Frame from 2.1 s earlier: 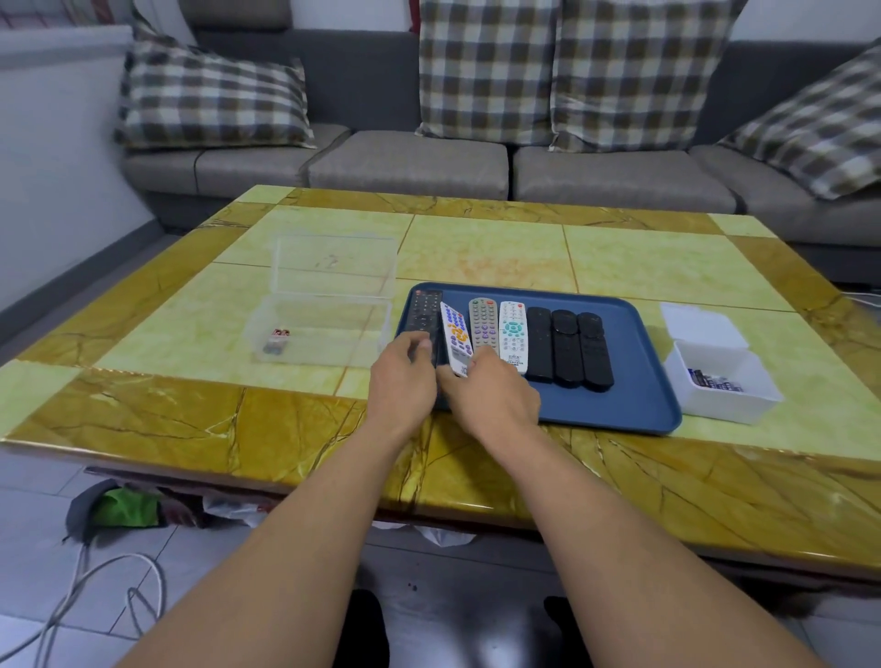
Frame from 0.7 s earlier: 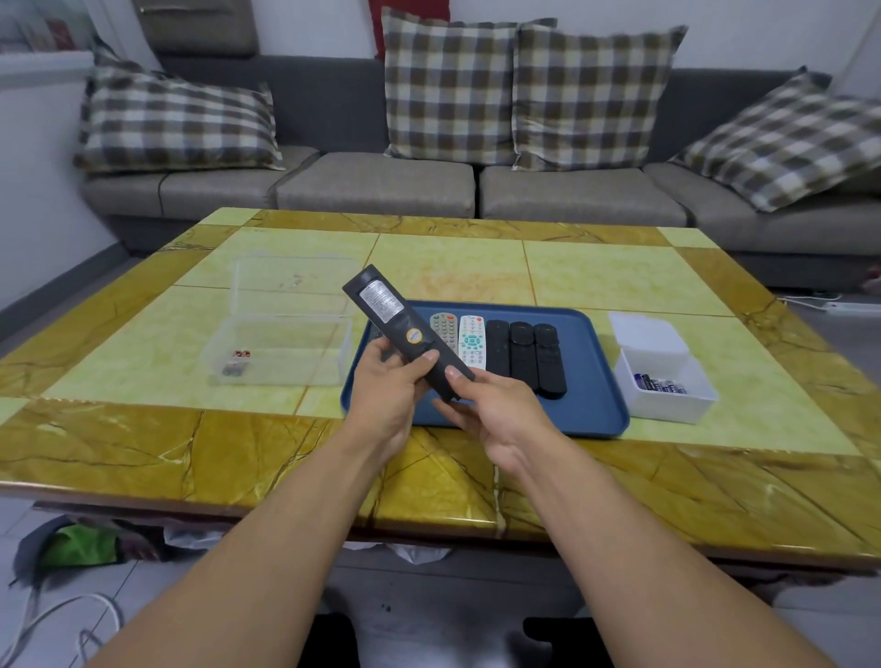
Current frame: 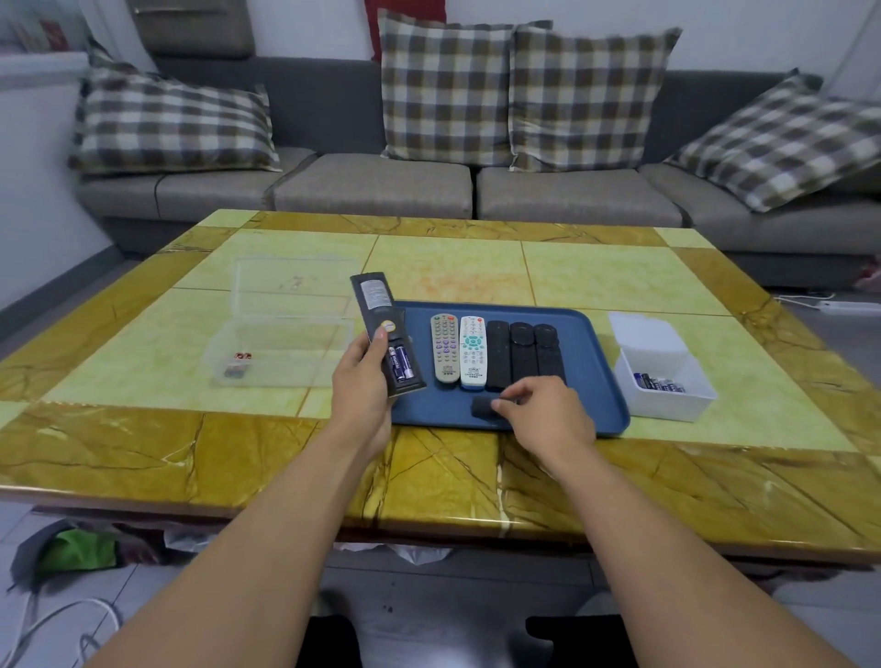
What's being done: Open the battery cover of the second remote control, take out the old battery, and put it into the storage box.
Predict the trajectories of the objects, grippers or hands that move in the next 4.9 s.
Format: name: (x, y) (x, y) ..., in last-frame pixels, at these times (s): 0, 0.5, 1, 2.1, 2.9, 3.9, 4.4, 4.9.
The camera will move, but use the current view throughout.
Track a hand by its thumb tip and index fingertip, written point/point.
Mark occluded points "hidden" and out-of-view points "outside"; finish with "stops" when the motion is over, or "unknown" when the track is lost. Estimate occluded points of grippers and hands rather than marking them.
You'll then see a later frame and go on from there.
white-faced remote with black back and orange and blue buttons: (387, 332) (426, 331) (431, 339) (435, 353) (438, 360) (427, 367) (429, 391) (448, 353)
pair of old purple batteries: (401, 362) (423, 377) (423, 384) (426, 388) (426, 397) hidden hidden (522, 376)
left hand: (382, 331)/(392, 324) (409, 337)/(422, 321) (416, 345)/(430, 330) (414, 367)/(425, 353) (421, 358)/(451, 352) (412, 371)/(436, 363) (425, 375)/(445, 375) (431, 353)/(456, 346)
right hand: (491, 396)/(502, 395) (433, 385)/(428, 354) (431, 390)/(421, 355) (411, 406)/(417, 367) (463, 384)/(434, 385) (411, 414)/(409, 417) (422, 373)/(422, 374) (513, 381)/(500, 364)

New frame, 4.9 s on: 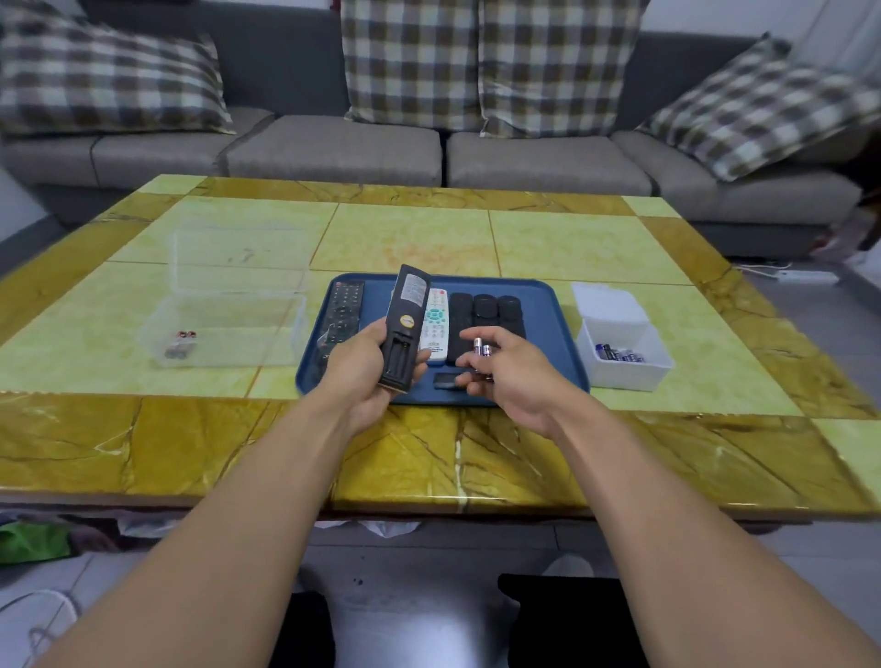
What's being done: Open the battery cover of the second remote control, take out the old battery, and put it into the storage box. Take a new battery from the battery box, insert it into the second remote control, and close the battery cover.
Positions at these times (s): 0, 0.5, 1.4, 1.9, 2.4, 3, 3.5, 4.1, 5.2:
white-faced remote with black back and orange and blue buttons: (405, 328) (208, 323) (149, 331) (376, 331) (408, 342) (409, 344) (402, 313) (397, 314) (388, 318)
pair of old purple batteries: (482, 350) (311, 309) (230, 331) (193, 341) stops
new blue-purple battery: hidden hidden hidden hidden hidden hidden hidden (452, 315) (380, 354)
left hand: (387, 328)/(414, 321) (182, 338)/(206, 323) (128, 345)/(155, 329) (376, 326)/(371, 330) (412, 330)/(400, 336) (412, 338)/(382, 334) (402, 318)/(411, 318) (399, 318)/(393, 311) (372, 329)/(382, 312)
right hand: (473, 356)/(460, 339) (296, 311)/(292, 303) (254, 302)/(237, 303) (516, 290)/(503, 280) (596, 357)/(625, 344) (608, 351)/(626, 343) (601, 352)/(626, 339) (450, 313)/(441, 297) (374, 344)/(379, 326)

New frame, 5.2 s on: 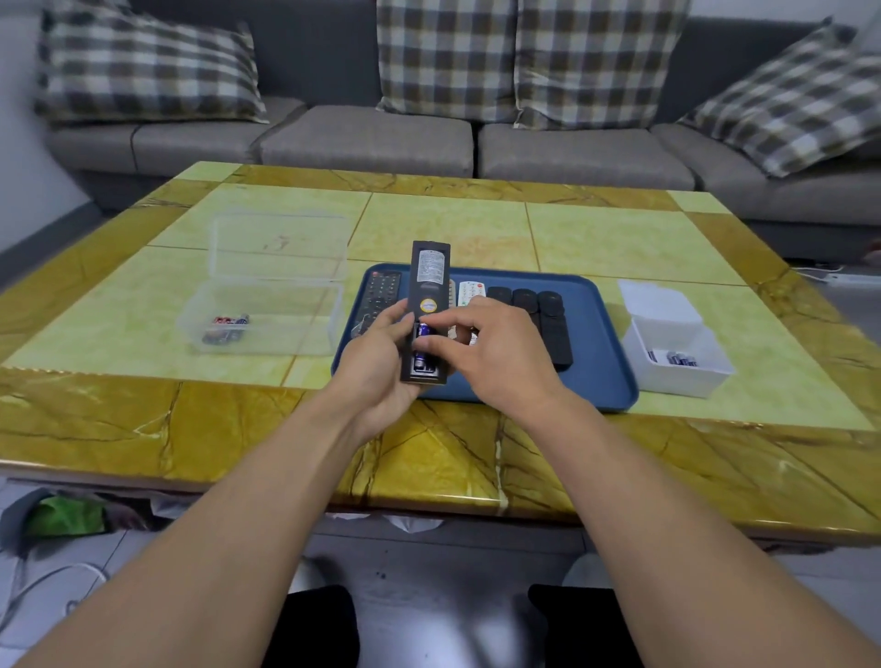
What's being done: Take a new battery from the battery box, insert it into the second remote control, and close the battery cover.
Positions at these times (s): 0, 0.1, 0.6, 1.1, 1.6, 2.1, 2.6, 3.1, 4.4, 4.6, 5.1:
white-faced remote with black back and orange and blue buttons: (428, 310) (429, 310) (469, 320) (483, 318) (479, 311) (492, 306) (486, 306) (469, 311) (405, 297) (402, 303) (378, 312)
plain black battery cover: (498, 380) (498, 380) (498, 380) (498, 380) (498, 380) (498, 380) (498, 380) hidden (492, 377) (487, 378) (456, 327)
new blue-purple battery: (421, 347) (425, 349) (461, 351) (472, 353) (471, 346) (488, 337) (478, 349) (466, 346) (414, 330) (412, 336) (404, 356)
new blue-purple battery: hidden hidden hidden hidden hidden hidden (511, 323) (483, 347) (423, 328) (420, 334) (413, 353)
left hand: (411, 320)/(421, 303) (419, 316)/(426, 302) (475, 324)/(482, 316) (482, 323)/(491, 315) (474, 316)/(484, 305) (501, 345)/(496, 298) (470, 316)/(493, 295) (453, 328)/(465, 306) (431, 321)/(407, 294) (445, 334)/(411, 296) (402, 326)/(397, 310)
right hand: (416, 336)/(421, 318) (416, 338)/(424, 318) (604, 300)/(594, 290) (678, 351)/(672, 339) (650, 360)/(652, 354) (640, 357)/(677, 345) (507, 325)/(512, 308) (483, 354)/(490, 343) (510, 369)/(514, 353) (496, 382)/(505, 362) (456, 343)/(460, 337)

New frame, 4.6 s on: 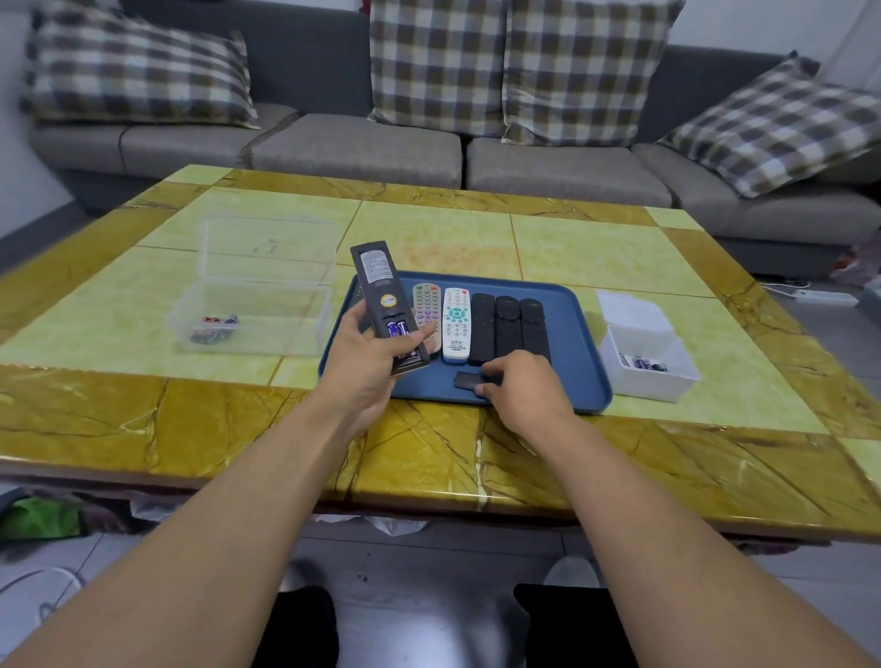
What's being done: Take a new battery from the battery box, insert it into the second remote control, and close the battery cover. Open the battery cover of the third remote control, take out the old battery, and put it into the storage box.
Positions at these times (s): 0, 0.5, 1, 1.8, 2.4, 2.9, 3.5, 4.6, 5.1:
white-faced remote with black back and orange and blue buttons: (390, 306) (361, 314) (383, 310) (391, 304) (380, 309) (399, 319) (388, 323) (391, 314) (391, 314)
plain black battery cover: (471, 381) (438, 330) (426, 363) (425, 357) (415, 352) hidden hidden hidden hidden
new blue-purple battery: (398, 337) (390, 357) (409, 337) hidden hidden hidden hidden hidden hidden
new blue-purple battery: (406, 336) (399, 354) (417, 334) hidden hidden hidden hidden hidden hidden
rounded grey-faced remote with black back: (427, 314) (427, 314) (427, 314) (427, 314) (427, 314) (427, 314) (427, 314) (423, 319) (393, 307)
left hand: (430, 335)/(398, 300) (389, 328)/(385, 313) (426, 349)/(402, 308) (426, 327)/(417, 301) (405, 312)/(404, 304) (397, 337)/(406, 330) (372, 377)/(375, 342) (388, 371)/(389, 326) (396, 315)/(394, 303)
right hand: (478, 384)/(488, 366) (440, 344)/(444, 339) (428, 354)/(443, 347) (424, 351)/(426, 359) (420, 353)/(435, 353) (402, 354)/(403, 334) (385, 353)/(397, 335) (427, 348)/(443, 323) (412, 332)/(417, 323)

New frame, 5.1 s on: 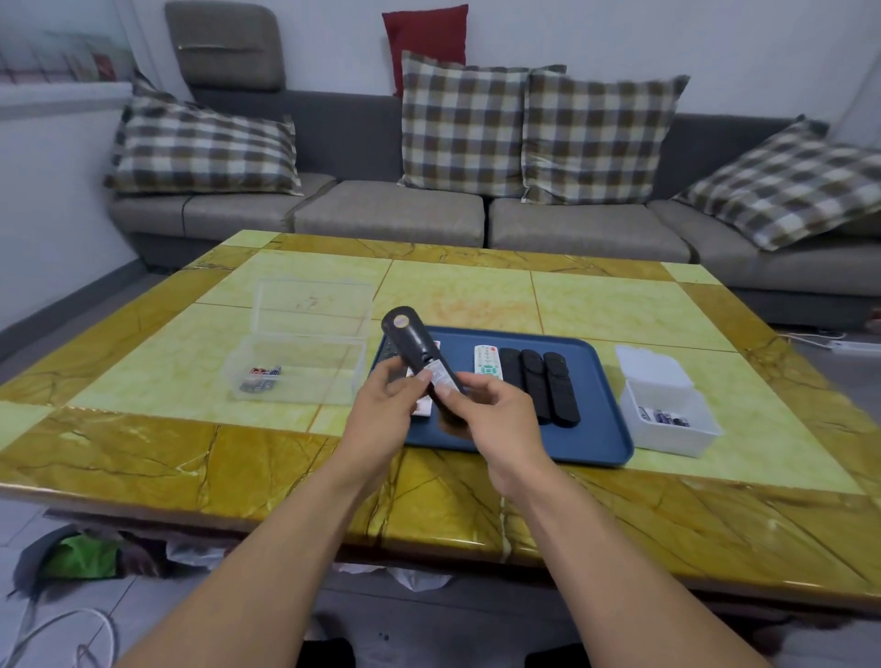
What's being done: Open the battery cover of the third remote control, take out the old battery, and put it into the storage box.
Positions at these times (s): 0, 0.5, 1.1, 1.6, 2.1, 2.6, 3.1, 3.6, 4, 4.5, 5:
rounded grey-faced remote with black back: (424, 362) (462, 394) (445, 391) (445, 387) (446, 386) (449, 400) (451, 396) (457, 410) (448, 405) (426, 427) (415, 396)
black battery cover with white label: (439, 377) (449, 417) (514, 419) (529, 443) stops
pair of old dark batteries: hidden hidden (437, 408) (440, 405) (439, 408) (446, 412) (447, 413) hidden hidden hidden (480, 424)
left hand: (426, 370)/(425, 358) (443, 389)/(449, 367) (428, 389)/(435, 372) (428, 386)/(440, 367) (427, 390)/(439, 367) (442, 402)/(460, 383) (436, 389)/(452, 372) (442, 408)/(470, 394) (436, 408)/(457, 396) (425, 413)/(446, 416) (404, 391)/(418, 385)
right hand: (440, 385)/(445, 377) (458, 392)/(460, 376) (508, 393)/(527, 391) (506, 411)/(525, 400) (438, 406)/(438, 380) (442, 409)/(454, 397) (485, 396)/(465, 398) (444, 439)/(433, 434) (438, 437)/(429, 436) (446, 416)/(445, 418) (481, 420)/(487, 406)

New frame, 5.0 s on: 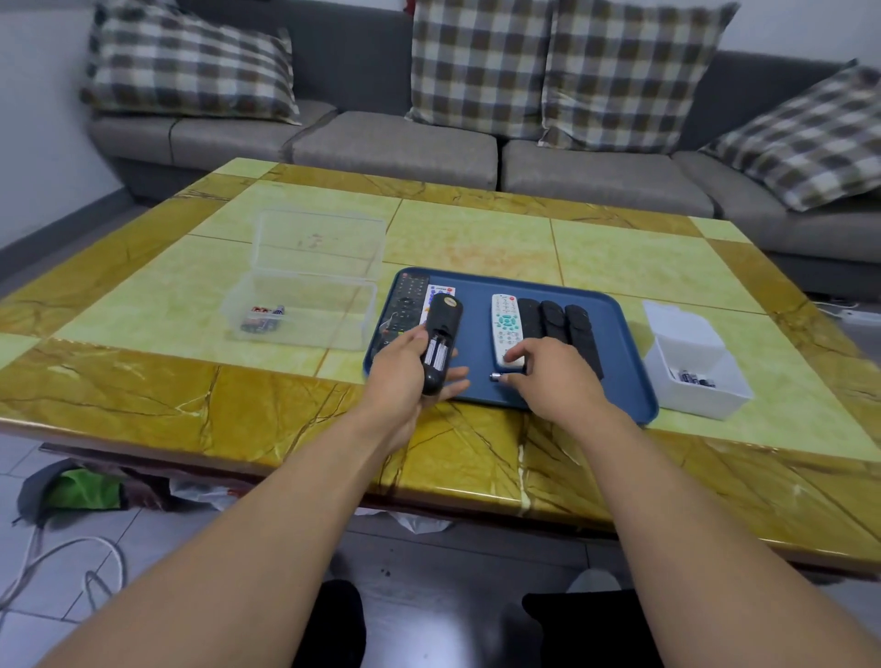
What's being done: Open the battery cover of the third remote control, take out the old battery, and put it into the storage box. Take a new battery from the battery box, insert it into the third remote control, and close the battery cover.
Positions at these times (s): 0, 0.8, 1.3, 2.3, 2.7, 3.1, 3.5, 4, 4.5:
rounded grey-faced remote with black back: (439, 342) (415, 328) (398, 324) (213, 320) (242, 315) (422, 313) (559, 335) stops
pair of old dark batteries: (498, 376) (451, 385) (434, 381) (308, 314) (288, 312) stops
left hand: (421, 337)/(434, 332) (388, 330)/(413, 316) (375, 327)/(399, 312) (194, 341)/(196, 319) (220, 332)/(229, 311) (412, 312)/(416, 307) (545, 330)/(548, 324) stops
right hand: (500, 372)/(506, 358) (470, 387)/(455, 367) (439, 383)/(428, 374) (301, 299)/(296, 301) (314, 288)/(309, 288) (496, 265)/(474, 260) (698, 341)/(686, 338) (661, 348)/(661, 357) (670, 372)/(680, 370)

